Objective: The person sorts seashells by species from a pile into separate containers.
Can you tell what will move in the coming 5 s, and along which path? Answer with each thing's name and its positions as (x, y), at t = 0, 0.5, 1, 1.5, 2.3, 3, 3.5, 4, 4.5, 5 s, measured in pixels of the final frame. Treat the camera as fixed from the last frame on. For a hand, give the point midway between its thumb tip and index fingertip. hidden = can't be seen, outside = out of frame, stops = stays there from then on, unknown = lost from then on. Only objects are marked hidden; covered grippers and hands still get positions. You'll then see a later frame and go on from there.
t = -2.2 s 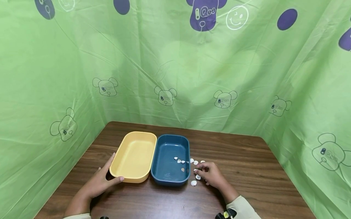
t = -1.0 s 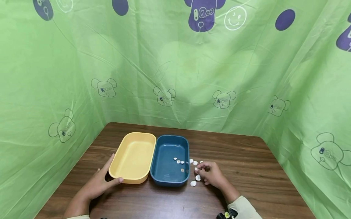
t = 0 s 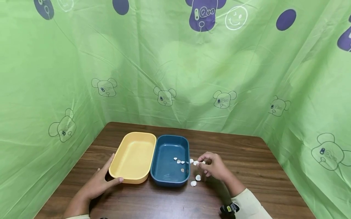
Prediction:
small white seashell: (197, 162) (193, 156) (188, 150) (181, 148) (172, 152) (180, 165) stops
right hand: (197, 165) (193, 159) (187, 152) (180, 150) (171, 155) (175, 151) (186, 149) (196, 153) (202, 158) (203, 161)

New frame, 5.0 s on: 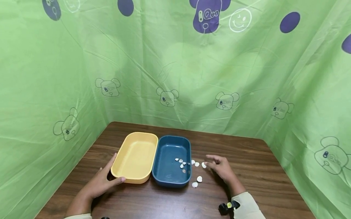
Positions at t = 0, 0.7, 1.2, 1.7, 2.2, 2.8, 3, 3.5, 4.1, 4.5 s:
round white seashell: (204, 165) (204, 165) (204, 165) (204, 164) (205, 165) (205, 165) (206, 164) (206, 160) (201, 150) (191, 147)
right hand: (205, 162) (205, 164) (204, 166) (204, 167) (204, 168) (205, 168) (205, 167) (207, 163) (201, 152) (191, 149)

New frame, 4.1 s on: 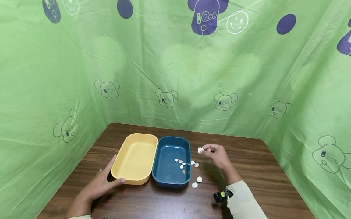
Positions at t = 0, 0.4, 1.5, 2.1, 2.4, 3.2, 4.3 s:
round white seashell: (201, 150) (190, 147) (159, 149) (147, 152) (137, 166) stops
right hand: (200, 152) (190, 149) (157, 151) (145, 155) (145, 153) (157, 148) (188, 146)

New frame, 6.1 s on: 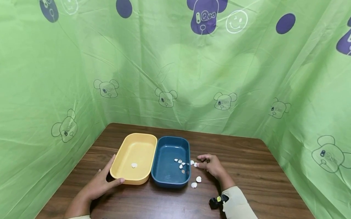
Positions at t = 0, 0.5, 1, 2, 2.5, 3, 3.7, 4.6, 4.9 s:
round white seashell: (196, 165) (196, 164) (196, 164) (197, 163) (198, 160) (198, 154) (192, 146) (170, 146) (164, 147)
right hand: (196, 163) (195, 165) (195, 166) (197, 166) (197, 162) (198, 156) (190, 148) (169, 148) (162, 149)

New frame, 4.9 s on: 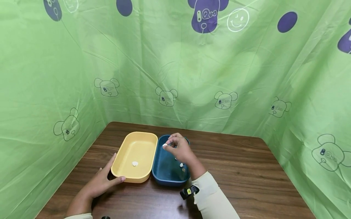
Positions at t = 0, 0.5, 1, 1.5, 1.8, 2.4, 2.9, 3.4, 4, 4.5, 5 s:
round white seashell: (165, 145) (154, 150) (148, 152) (140, 163) stops
right hand: (163, 148) (152, 152) (146, 155) (146, 152) (150, 151) (165, 146) (181, 144) (193, 149) (199, 165) (200, 170) (200, 175)

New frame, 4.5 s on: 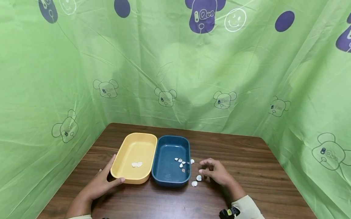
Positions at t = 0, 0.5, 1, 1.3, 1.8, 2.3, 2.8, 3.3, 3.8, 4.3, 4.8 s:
round white seashell: (199, 178) (199, 178) (199, 178) (199, 178) (199, 178) (199, 176) (200, 173) (202, 165) (204, 159) (198, 152) (186, 149)
right hand: (199, 170) (199, 176) (199, 179) (199, 180) (199, 181) (199, 180) (200, 177) (202, 169) (204, 162) (197, 155) (185, 152)

